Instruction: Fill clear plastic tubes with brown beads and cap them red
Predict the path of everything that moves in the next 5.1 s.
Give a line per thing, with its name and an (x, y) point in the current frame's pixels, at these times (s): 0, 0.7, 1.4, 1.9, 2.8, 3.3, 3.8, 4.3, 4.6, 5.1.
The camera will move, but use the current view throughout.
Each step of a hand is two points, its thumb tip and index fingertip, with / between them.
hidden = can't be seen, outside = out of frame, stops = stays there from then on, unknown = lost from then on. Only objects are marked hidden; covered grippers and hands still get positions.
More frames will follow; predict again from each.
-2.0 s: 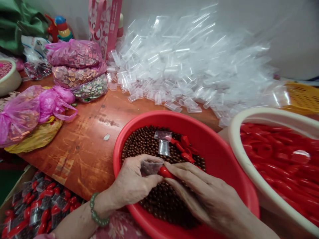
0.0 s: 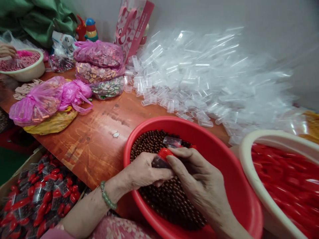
clear plastic tube: (160, 163) (158, 160) (156, 165) (73, 174) hidden hidden hidden hidden hidden hidden
red plastic cap: (165, 154) (162, 151) (158, 156) (75, 167) hidden hidden hidden hidden hidden hidden
clear plastic tube: (172, 141) (172, 141) (172, 141) (172, 141) (167, 135) (150, 144) (156, 141) (144, 155) (149, 167) (166, 161)
left hand: (180, 174)/(164, 178) (181, 163)/(165, 174) (155, 143)/(156, 155) (76, 161)/(83, 170) (147, 103)/(146, 102) (145, 105)/(148, 103) (142, 112)/(143, 116) (142, 128)/(153, 123) (143, 127)/(152, 123) (167, 169)/(174, 148)
right hand: (168, 157)/(166, 153) (152, 166)/(160, 144) (147, 166)/(154, 144) (183, 152)/(180, 149) (171, 137)/(163, 136) (155, 148)/(143, 141) (158, 142)/(154, 139) (151, 161)/(143, 162) (147, 176)/(136, 166) (163, 168)/(150, 162)

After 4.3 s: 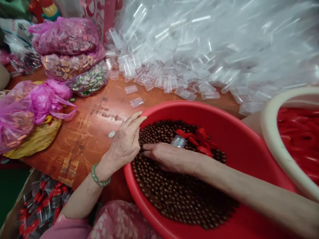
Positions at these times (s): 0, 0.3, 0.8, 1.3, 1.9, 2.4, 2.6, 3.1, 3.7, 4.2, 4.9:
clear plastic tube: (146, 154) (154, 169) (184, 180) (184, 177) (195, 187) (187, 186) (187, 182) (194, 198) (184, 174) (177, 165) (169, 160)
red plastic cap: hidden hidden hidden hidden hidden hidden hidden hidden (200, 145) (198, 160) (185, 155)
left hand: (137, 129)/(148, 119) (137, 128)/(147, 120) (177, 183)/(180, 151) (187, 179)/(190, 174) (197, 192)/(202, 187) (187, 192)/(190, 192) (186, 188)/(193, 186) (207, 213)/(218, 210) (196, 188)/(200, 183) (193, 176)/(187, 165) (185, 167)/(178, 159)
right hand: (155, 159)/(147, 161) (153, 180)/(140, 171) (173, 187)/(154, 177) (182, 177)/(172, 164) (225, 191)/(218, 174) (187, 191)/(195, 192) (186, 188)/(208, 191) (222, 156)/(222, 158) (202, 152)/(194, 151) (203, 164)/(183, 150) (187, 162)/(179, 147)

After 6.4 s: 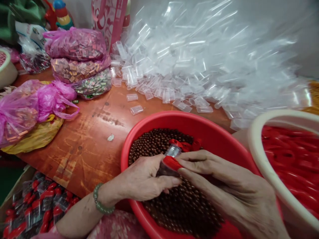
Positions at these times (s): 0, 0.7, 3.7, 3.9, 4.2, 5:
clear plastic tube: (173, 151) (173, 151) (170, 153) (171, 156) (174, 161) (188, 191)
left hand: (183, 184)/(182, 182) (180, 165)/(172, 181) unknown
right hand: (181, 172)/(177, 172) (184, 174)/(173, 177) (178, 152)/(162, 151) (179, 155)/(168, 156) (169, 175)/(162, 177) (193, 203)/(166, 183)

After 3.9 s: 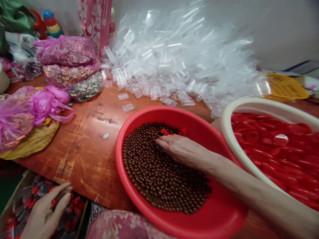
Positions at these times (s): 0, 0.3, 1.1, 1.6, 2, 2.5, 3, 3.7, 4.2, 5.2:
clear plastic tube: (159, 145) (159, 149) (161, 166) (162, 160) (165, 165) (157, 158) (149, 150) (149, 152) (152, 153) (140, 152)
red plastic cap: hidden hidden hidden hidden hidden (181, 136) (171, 131) (159, 143) (158, 145) (144, 147)
left hand: (74, 193)/(77, 183) (130, 177)/(138, 173) (164, 174)/(162, 146) (169, 172)/(174, 165) (165, 170)/(167, 168) (162, 164)/(169, 160) (155, 154)/(158, 150) (158, 156)/(159, 149) (164, 159)/(161, 155) (156, 146)/(150, 158)
right hand: (167, 145)/(159, 147) (161, 164)/(155, 167) (172, 176)/(153, 166) (185, 180)/(167, 156) (184, 177)/(165, 158) (182, 141)/(179, 144) (171, 137)/(169, 134) (174, 153)/(165, 143) (176, 155)/(169, 144) (175, 159)/(153, 151)

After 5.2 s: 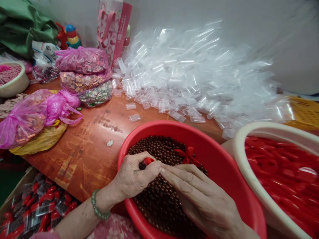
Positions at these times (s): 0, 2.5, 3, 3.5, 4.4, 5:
clear plastic tube: (135, 118) (135, 118) hidden hidden hidden (158, 171)
clear plastic tube: (131, 106) (131, 106) (131, 106) (131, 106) (132, 106) (145, 138)
right hand: (180, 179)/(158, 169) (148, 128)/(147, 130) unknown

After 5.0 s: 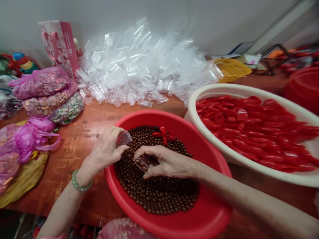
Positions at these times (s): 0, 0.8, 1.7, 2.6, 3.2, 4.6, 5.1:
clear plastic tube: (143, 163) (138, 166) (135, 166) (132, 167) (140, 173) (136, 172) (134, 171)
clear plastic tube: (124, 138) (145, 150) stops
red plastic cap: (163, 131) (163, 131) (152, 160) (148, 165) (158, 153) (142, 160) (137, 163)
left hand: (127, 146)/(126, 135) (152, 175)/(153, 165) (150, 172)/(152, 164) (148, 169)/(149, 162) (153, 176)/(151, 165) (150, 173)/(154, 161) (148, 174)/(154, 163)
right hand: (142, 178)/(136, 164) (161, 152)/(157, 152) (160, 158)/(162, 161) (146, 171)/(141, 158) (158, 155)/(147, 140) (146, 163)/(140, 158) (144, 164)/(139, 162)

